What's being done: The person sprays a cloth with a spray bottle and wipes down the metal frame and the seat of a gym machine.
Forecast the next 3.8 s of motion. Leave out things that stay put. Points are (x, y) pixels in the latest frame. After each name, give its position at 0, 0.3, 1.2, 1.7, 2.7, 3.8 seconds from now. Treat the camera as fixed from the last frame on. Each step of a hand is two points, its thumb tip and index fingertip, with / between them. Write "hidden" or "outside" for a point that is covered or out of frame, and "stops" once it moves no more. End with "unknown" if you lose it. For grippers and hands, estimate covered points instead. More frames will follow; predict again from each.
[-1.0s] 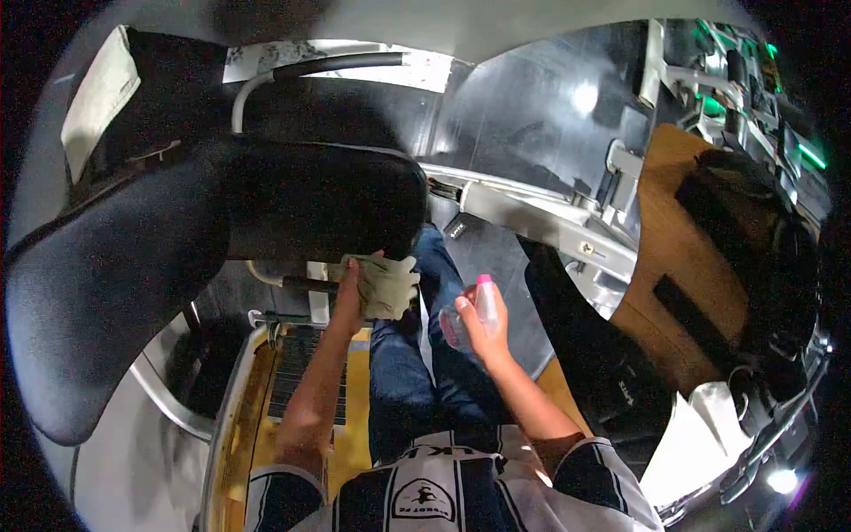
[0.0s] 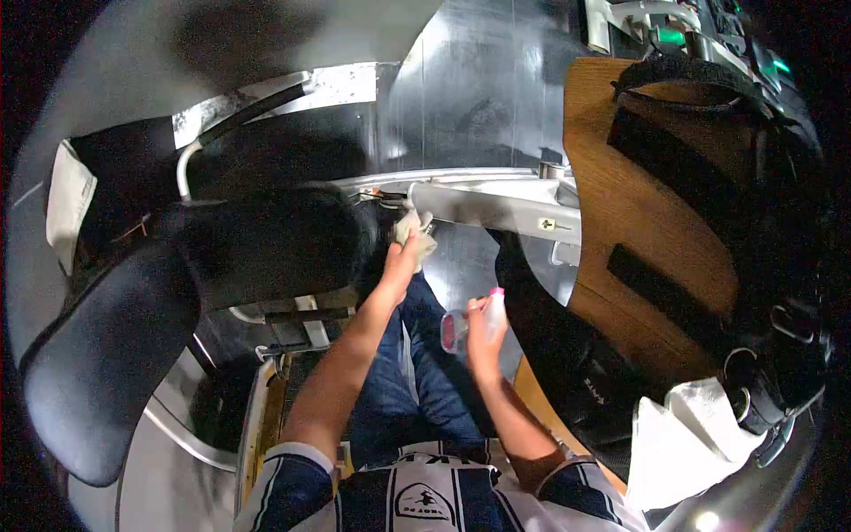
beige cleaning cloth: (415, 237) (442, 196) (415, 191) (410, 295) (256, 260) (216, 378)
clear spray bottle with pink nozzle: (475, 323) (454, 333) (460, 313) (432, 340) (269, 278) (226, 369)
left hand: (412, 225)/(420, 223) (490, 207)/(477, 183) (444, 212)/(435, 188) (406, 279)/(414, 285) (233, 276)/(224, 271) (261, 421)/(244, 392)
right hand: (473, 299)/(476, 304) (439, 324)/(444, 320) (445, 310)/(452, 302) (419, 328)/(425, 316) (262, 263)/(275, 240) (370, 409)/(363, 393)

